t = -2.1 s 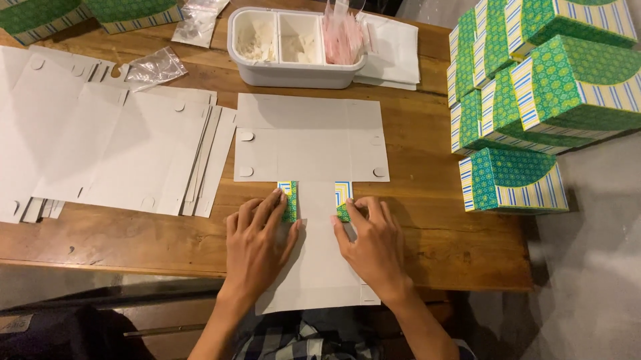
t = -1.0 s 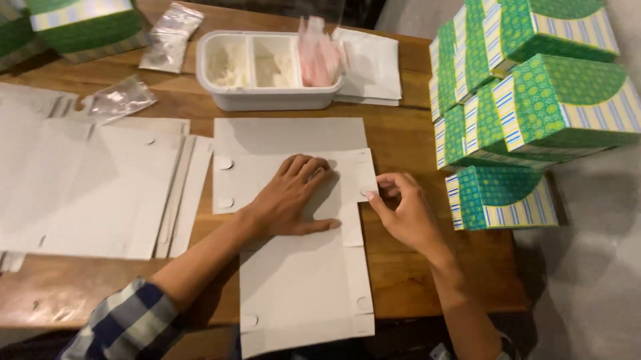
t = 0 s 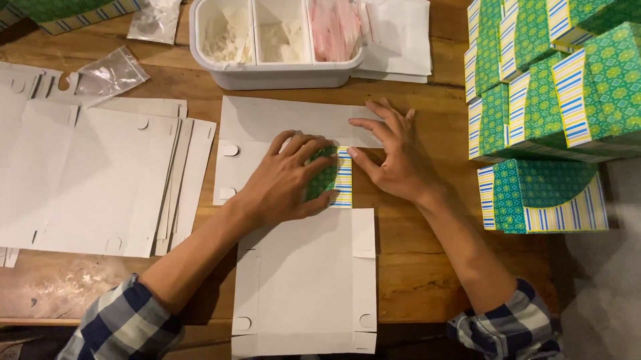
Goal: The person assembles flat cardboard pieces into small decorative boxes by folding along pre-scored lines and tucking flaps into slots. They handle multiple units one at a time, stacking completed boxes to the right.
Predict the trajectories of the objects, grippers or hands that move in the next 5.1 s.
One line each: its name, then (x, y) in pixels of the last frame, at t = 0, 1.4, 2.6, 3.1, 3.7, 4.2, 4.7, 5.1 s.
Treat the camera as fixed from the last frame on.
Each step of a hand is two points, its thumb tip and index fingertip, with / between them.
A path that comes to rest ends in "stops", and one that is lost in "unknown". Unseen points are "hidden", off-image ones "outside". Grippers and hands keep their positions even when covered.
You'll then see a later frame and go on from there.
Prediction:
flat cardboard box blank, white inside with green patterned outside: (303, 222) (303, 224) (310, 221) (307, 223) (303, 226) (302, 238) (314, 242) (327, 238)
left hand: (332, 197)/(334, 163) (334, 200)/(331, 164) (334, 205)/(334, 161) (333, 210)/(335, 156) (282, 177)/(256, 130) (256, 213)/(211, 181) (295, 239)/(267, 177) (315, 236)/(313, 195)
right hand: (350, 148)/(350, 122) (345, 193)/(352, 118) (342, 218)/(359, 115) (346, 168)/(355, 117) (346, 168)/(357, 120) (348, 204)/(307, 186) (348, 196)/(316, 180) (337, 178)/(325, 148)

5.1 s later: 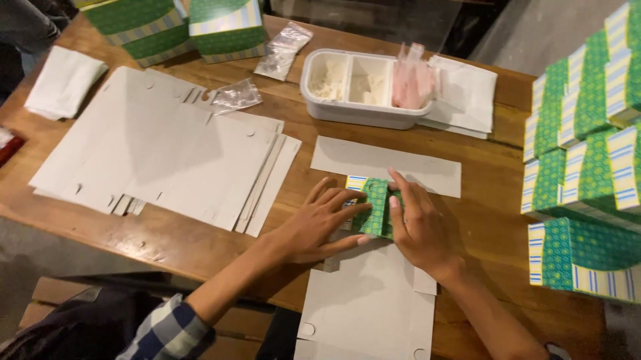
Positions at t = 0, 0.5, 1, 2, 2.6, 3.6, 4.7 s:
left hand: (367, 241)/(370, 208) (354, 191)/(357, 173) (355, 180)/(354, 166) (348, 205)/(357, 165) (345, 228)/(363, 166) (351, 194)/(363, 162) (338, 233)/(359, 163)
right hand: (394, 197)/(387, 172) (369, 219)/(373, 190) (368, 219)/(372, 187) (368, 219)/(371, 187) (369, 218)/(372, 186) (367, 220)/(372, 184) (370, 215)/(385, 210)

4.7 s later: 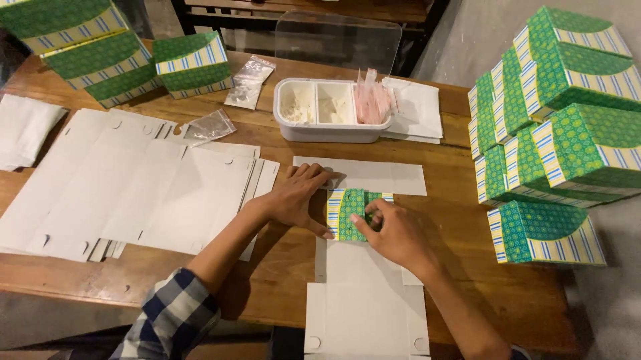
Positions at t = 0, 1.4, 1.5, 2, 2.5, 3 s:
left hand: (328, 244)/(337, 177) (338, 195)/(330, 176) (335, 197)/(325, 177) (346, 215)/(347, 187) (369, 248)/(376, 191) (371, 247)/(376, 203)
right hand: (355, 222)/(367, 217) (435, 200)/(441, 196) (436, 203)/(443, 197) (412, 208)/(419, 202) (385, 207)/(383, 201) (380, 213)/(385, 186)

